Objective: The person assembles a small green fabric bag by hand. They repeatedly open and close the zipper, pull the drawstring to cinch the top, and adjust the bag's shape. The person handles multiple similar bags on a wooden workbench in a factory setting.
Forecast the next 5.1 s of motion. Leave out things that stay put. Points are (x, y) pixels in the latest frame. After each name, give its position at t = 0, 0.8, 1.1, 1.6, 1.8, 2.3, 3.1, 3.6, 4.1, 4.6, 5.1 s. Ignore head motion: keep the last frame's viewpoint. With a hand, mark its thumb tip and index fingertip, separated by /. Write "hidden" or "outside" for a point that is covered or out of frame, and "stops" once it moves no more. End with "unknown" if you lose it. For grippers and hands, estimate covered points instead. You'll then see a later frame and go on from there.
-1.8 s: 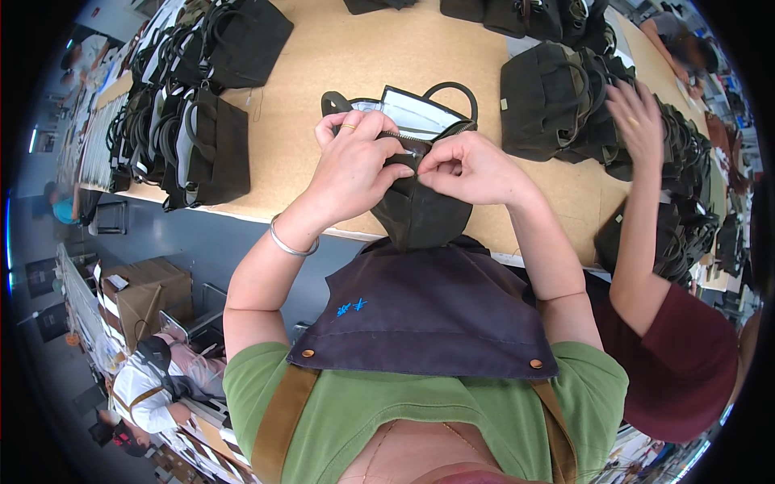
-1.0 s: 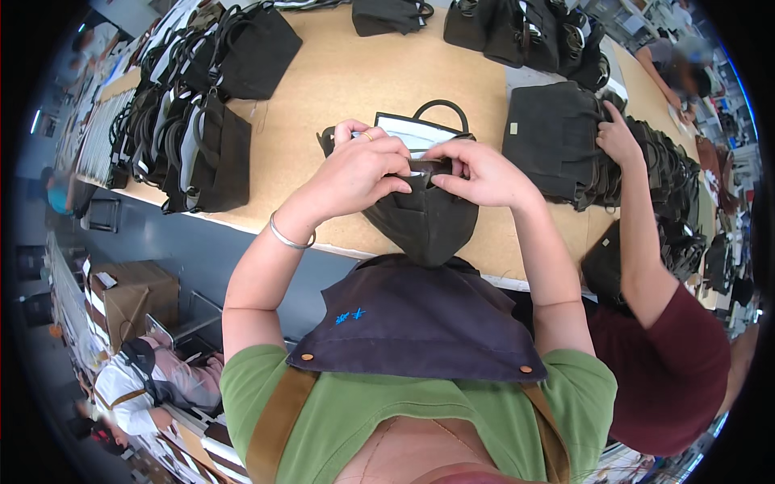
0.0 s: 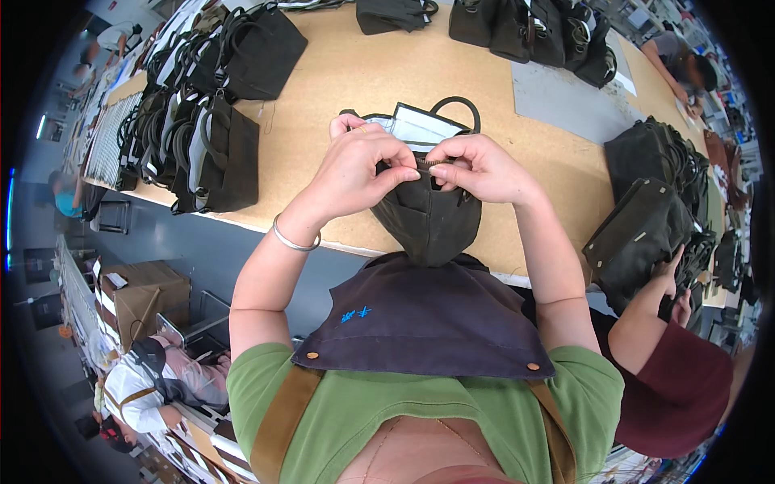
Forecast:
left hand: (411, 176)/(402, 174) (412, 175)/(401, 175) (409, 177)/(402, 176) (412, 179)/(402, 178) (413, 177)/(403, 176) (413, 181)/(403, 180) (416, 176)/(404, 175) (421, 164)/(415, 157) (409, 179)/(411, 171) (416, 190)/(408, 182) (421, 187)/(435, 168)
right hand: (432, 172)/(425, 172) (432, 174)/(424, 172) (433, 169)/(430, 171) (433, 172)/(429, 174) (433, 174)/(429, 176) (432, 172)/(428, 173) (431, 174)/(428, 177) (432, 174)/(429, 177) (422, 195)/(435, 189) (450, 201)/(458, 181) (461, 205)/(457, 186)

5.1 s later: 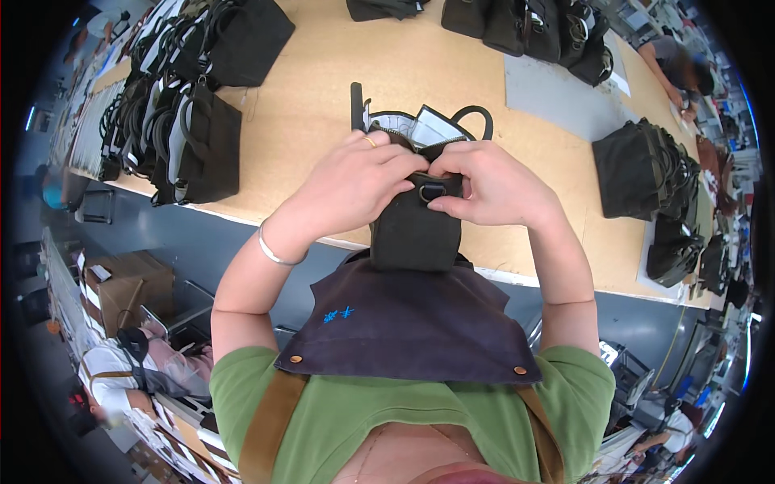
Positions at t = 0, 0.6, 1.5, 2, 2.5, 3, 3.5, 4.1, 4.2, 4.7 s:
small dark green fabric bag with handles: (419, 188) (414, 192) (409, 153) (385, 169) (409, 177) (412, 173) (402, 170) (402, 176) (403, 176) (396, 184)
left hand: (402, 182)/(417, 163) (410, 189)/(410, 185) (373, 183)/(369, 162) (344, 134)/(349, 125) (330, 156)/(337, 155) (396, 226)/(396, 218) (403, 226)/(399, 215) (397, 219)/(396, 207) (405, 239)/(405, 230) (410, 199)/(408, 189)
right hand: (443, 201)/(439, 181) (442, 189)/(435, 185) (412, 158)/(435, 126) (416, 157)/(419, 156) (505, 171)/(489, 170) (428, 205)/(420, 199) (431, 205)/(430, 201) (416, 182)/(418, 182) (408, 196)/(410, 194) (422, 173)/(421, 169)

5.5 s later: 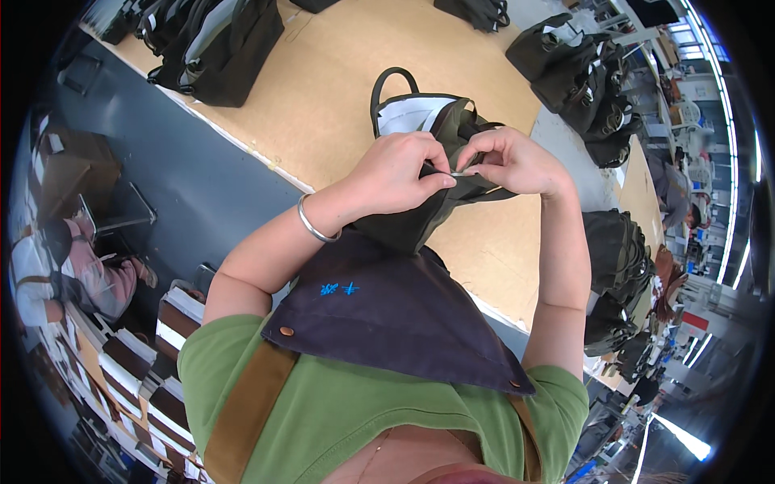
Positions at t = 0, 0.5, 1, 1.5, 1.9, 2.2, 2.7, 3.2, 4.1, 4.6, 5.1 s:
left hand: (448, 183)/(438, 174) (449, 184)/(439, 177) (447, 185)/(439, 176) (445, 185)/(438, 179) (443, 186)/(436, 179) (443, 190)/(437, 179) (447, 191)/(445, 182) (450, 179)/(448, 167) (464, 175)/(452, 174) (462, 181)/(449, 174) (450, 183)/(441, 169)
right hand: (471, 176)/(460, 172) (471, 176)/(458, 172) (473, 179)/(459, 173) (473, 180)/(458, 175) (468, 187)/(459, 179) (468, 190)/(461, 181) (469, 187)/(460, 176) (473, 156)/(463, 160) (474, 160)/(470, 161) (473, 165)/(471, 163) (463, 173)/(468, 169)

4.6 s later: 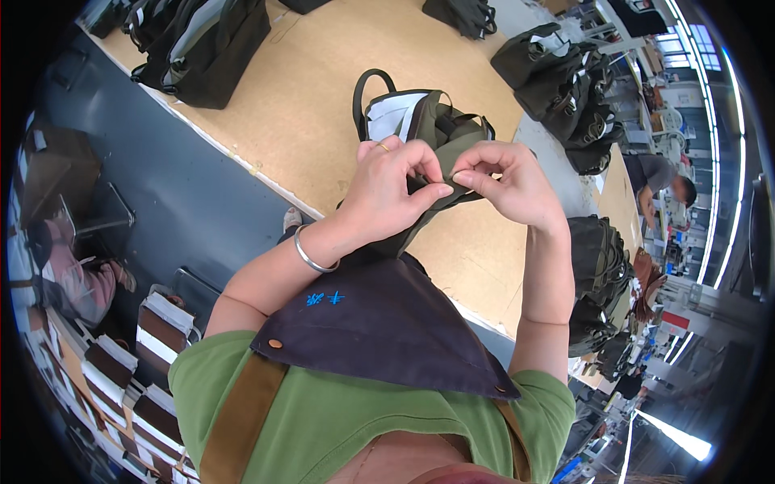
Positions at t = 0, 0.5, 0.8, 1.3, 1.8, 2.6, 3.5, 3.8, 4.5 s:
small dark green fabric bag with handles: (419, 169) (418, 173) (412, 166) (400, 161) (403, 160) (418, 185) stops
left hand: (448, 191)/(435, 184) (435, 194)/(427, 179) (349, 166)/(359, 162) (391, 180)/(403, 172) (375, 190)/(382, 176) (409, 179)/(410, 165) (412, 174)/(408, 156) (412, 174)/(408, 156) (411, 177)/(404, 161)
right hand: (459, 176)/(457, 174) (450, 183)/(455, 180) (456, 208)/(464, 200) (453, 212)/(452, 209) (402, 208)/(405, 190) (441, 188)/(435, 180) (438, 186)/(431, 180) (438, 188)/(428, 184) (426, 194)/(433, 200)

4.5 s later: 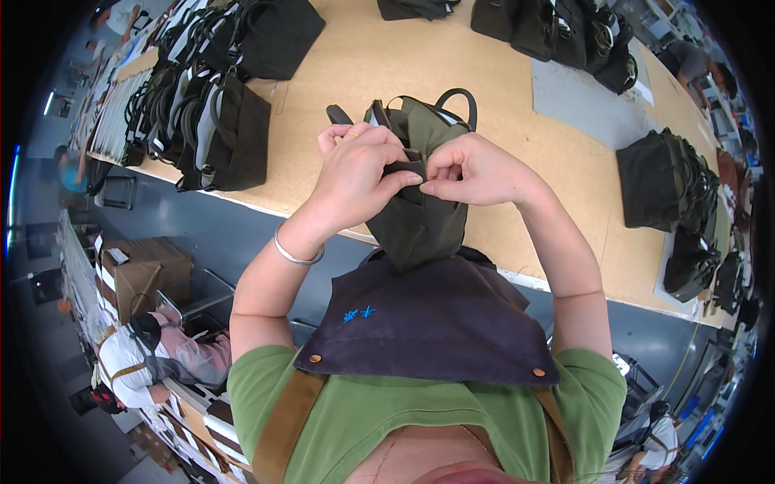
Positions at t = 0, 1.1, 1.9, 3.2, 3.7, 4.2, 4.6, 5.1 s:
left hand: (409, 181)/(397, 170) (414, 161)/(401, 162) (414, 160)/(414, 158) (414, 192)/(421, 174) (416, 200)/(416, 185) (410, 192)/(407, 181) (410, 206)/(415, 191) (426, 208)/(427, 197)
right hand: (428, 191)/(440, 192) (435, 168)/(434, 170) (425, 182)/(434, 181) (473, 213)/(464, 185) (469, 193)/(458, 189) (463, 177)/(449, 175) (454, 187)/(454, 187) (450, 190)/(450, 193)

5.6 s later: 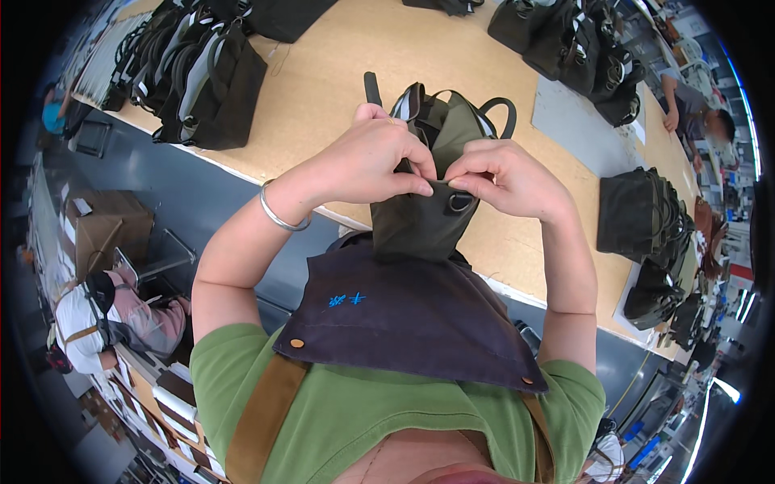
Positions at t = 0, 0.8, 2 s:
small dark green fabric bag with handles: (430, 175) (428, 176) (421, 153)
left hand: (422, 192)/(421, 184) (424, 189)/(420, 183) (374, 182)/(375, 172)
right hand: (458, 185)/(452, 180) (465, 183)/(454, 181) (418, 156)/(456, 118)

